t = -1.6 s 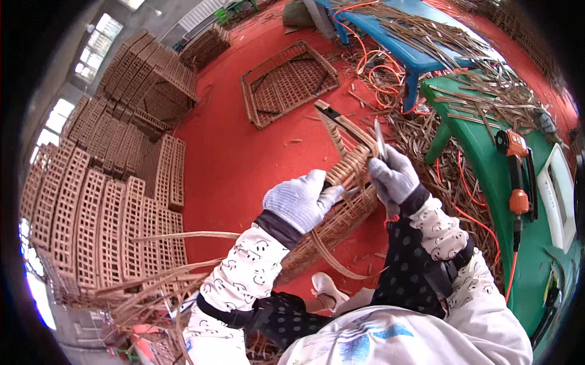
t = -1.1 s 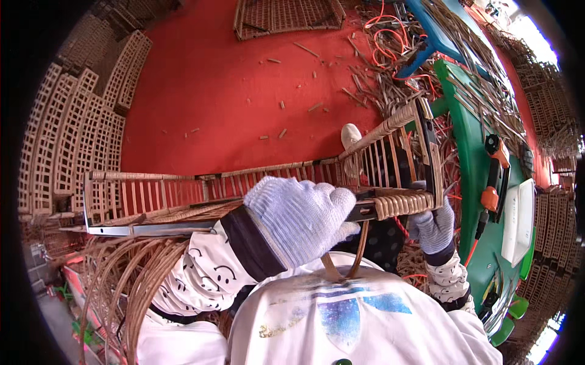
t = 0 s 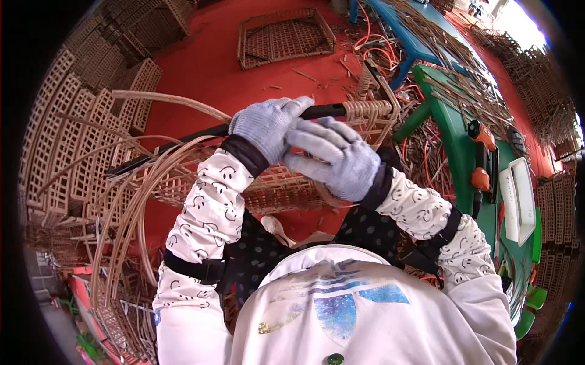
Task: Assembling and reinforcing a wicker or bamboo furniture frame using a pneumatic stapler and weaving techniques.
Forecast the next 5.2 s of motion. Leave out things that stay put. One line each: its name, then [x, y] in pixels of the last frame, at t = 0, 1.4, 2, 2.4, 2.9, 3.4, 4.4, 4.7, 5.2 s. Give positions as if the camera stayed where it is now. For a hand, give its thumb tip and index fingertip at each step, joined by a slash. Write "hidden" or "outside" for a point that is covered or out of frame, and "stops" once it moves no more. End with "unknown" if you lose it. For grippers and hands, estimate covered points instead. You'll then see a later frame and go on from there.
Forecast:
woven wicker frame with black rim: [274, 169] [300, 128] [288, 150] [288, 148] [282, 148] [285, 147] stops
left hand: [296, 126]/[304, 102] [307, 49]/[275, 52] [305, 93]/[283, 92] [304, 92]/[282, 90] [295, 92]/[274, 90] [296, 96]/[277, 92] [295, 99]/[279, 93] [297, 102]/[281, 94] [294, 112]/[280, 104]
right hand: [324, 169]/[301, 154] [320, 221]/[318, 222] [329, 219]/[319, 216] [328, 224]/[322, 222] [309, 234]/[310, 232] [306, 230]/[307, 228] [312, 231]/[312, 229] [318, 228]/[319, 227] [313, 232]/[314, 229]

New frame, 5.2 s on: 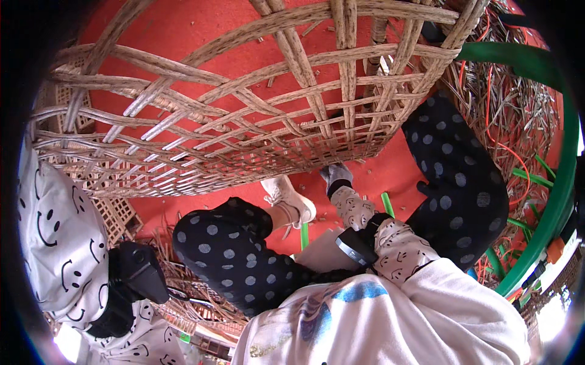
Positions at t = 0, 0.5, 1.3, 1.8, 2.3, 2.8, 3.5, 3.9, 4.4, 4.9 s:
woven wicker frame with black rim: [256, 109] [181, 176] [136, 321] [139, 290] [165, 301] [164, 308] outside [182, 361] [218, 330] [171, 306]
flat brown wicker strip: hidden hidden hidden hidden hidden hidden [50, 131] outside hidden hidden
right hand: [331, 165]/[332, 158] [290, 189]/[294, 192] unknown

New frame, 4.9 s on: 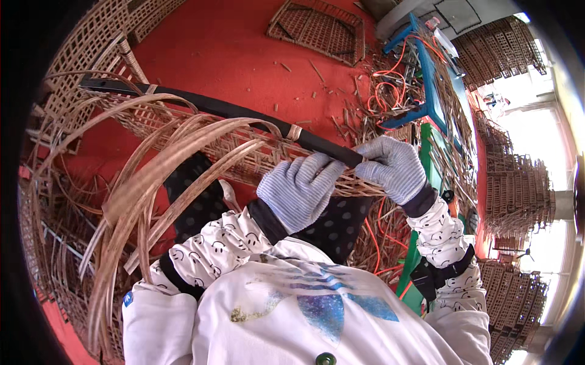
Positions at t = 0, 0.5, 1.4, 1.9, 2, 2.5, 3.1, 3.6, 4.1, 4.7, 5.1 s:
woven wicker frame with black rim: [256, 141] [261, 147] [303, 161] [254, 137] [257, 146] [264, 147] [285, 161] [262, 150] [277, 166] [283, 153] [304, 151]
flat brown wicker strip: hidden hidden [354, 144] [350, 77] [331, 168] [342, 183] [336, 138] [337, 146] [338, 156] [352, 119] [350, 108]
left hand: [328, 187]/[337, 165] [331, 188]/[339, 159] [370, 133]/[346, 117] [363, 152]/[374, 131] [322, 184]/[333, 162] [358, 211]/[340, 210] [364, 93]/[352, 79] [350, 181]/[350, 161] [357, 137]/[334, 131] [336, 155]/[330, 150] [335, 145]/[328, 145]
right hand: [357, 170]/[362, 157] [360, 166]/[363, 152] [354, 179]/[370, 157] [352, 172]/[353, 154] [351, 168]/[353, 150] [351, 169]/[354, 147] [345, 172]/[348, 155] [344, 169]/[346, 148] [324, 171]/[342, 158] [327, 171]/[348, 162] [333, 162]/[345, 159]

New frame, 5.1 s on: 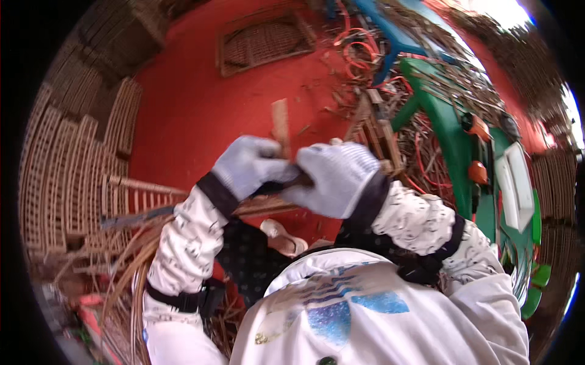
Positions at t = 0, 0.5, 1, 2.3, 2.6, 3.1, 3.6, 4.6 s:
woven wicker frame with black rim: [265, 196] [308, 185] [269, 188] [260, 156] [266, 159] [245, 178] [238, 185] [242, 195]
orange pneumatic stapler: [479, 149] [479, 149] [484, 139] [432, 138] [417, 143] [401, 143] [389, 141] [367, 146]
flat brown wicker strip: [281, 128] [253, 137] [283, 129] [268, 73] [291, 73] [297, 82] [298, 85] [301, 99]
left hand: [289, 172]/[287, 173] [271, 172]/[266, 175] [296, 167]/[286, 173] [290, 98]/[277, 105] [307, 102]/[295, 109] [315, 111]/[299, 120] [315, 111]/[302, 120] [315, 124]/[303, 132]
right hand: [294, 190]/[309, 175] [441, 122]/[454, 109] [477, 144]/[483, 141] [424, 201]/[420, 178] [406, 206]/[404, 184] [392, 209]/[390, 189] [380, 203]/[384, 189] [373, 191]/[369, 167]

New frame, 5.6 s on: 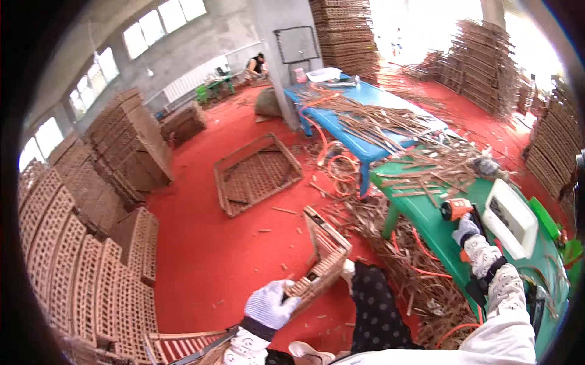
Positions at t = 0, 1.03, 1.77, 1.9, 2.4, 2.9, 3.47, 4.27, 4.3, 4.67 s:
woven wicker frame with black rim: [288, 297] [246, 334] [244, 338] [249, 341] [307, 337] [324, 325] [287, 345] [256, 348] [256, 348] [266, 352]
yellow-handled snips: hidden hidden hidden hidden hidden [522, 285] [520, 268] [281, 354] [284, 350] [308, 318]
flat brown wicker strip: hidden [307, 359] [305, 352] [303, 349] [292, 352] [277, 348] [273, 341] [289, 339] [290, 339] [278, 318]
left hand: [301, 299]/[292, 288] [295, 344]/[301, 328] [295, 344]/[297, 326] [302, 351]/[303, 333] [297, 347]/[296, 333] [290, 341]/[294, 329] [292, 345]/[289, 334] [308, 333]/[306, 321] [309, 333]/[307, 320] [281, 324]/[284, 318]
right hand: [459, 231]/[471, 214] [386, 269]/[389, 234] [350, 349]/[402, 235] [426, 324]/[508, 159] [451, 315]/[464, 304] [504, 273]/[508, 271] [516, 273]/[522, 265] [313, 332]/[295, 301] [314, 333]/[295, 304] [332, 310]/[337, 281]

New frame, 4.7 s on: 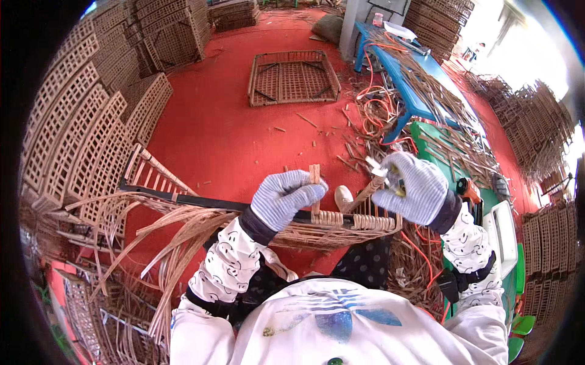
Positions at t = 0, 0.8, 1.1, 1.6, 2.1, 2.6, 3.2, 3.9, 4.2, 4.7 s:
woven wicker frame with black rim: [283, 224] [278, 224] [278, 224] [278, 224] [278, 224] [291, 191] [279, 191] [256, 193] [253, 200] [269, 193]
yellow-handled snips: [388, 176] [338, 219] [403, 187] [432, 213] [461, 243] [485, 272] hidden hidden hidden hidden
flat brown wicker strip: [315, 187] [313, 183] [296, 172] [363, 271] hidden hidden hidden hidden hidden hidden
flat brown wicker strip: hidden hidden hidden hidden hidden [369, 108] [338, 93] [351, 111] [341, 110] [318, 147]
left hand: [318, 194]/[321, 190] [315, 186]/[318, 186] [293, 163]/[302, 166] [353, 263]/[351, 251] [251, 215]/[232, 189] [353, 155]/[348, 151] [336, 182]/[312, 168] [335, 194]/[310, 176] [338, 196]/[316, 177] [338, 164]/[310, 153]
right hand: [377, 198]/[392, 173] [340, 237]/[362, 207] [391, 210]/[413, 193] [454, 244]/[464, 226] [388, 173]/[393, 147] [360, 151]/[362, 126] [356, 94]/[361, 122] [385, 125]/[392, 160] [375, 117]/[384, 153] [354, 83]/[356, 106]

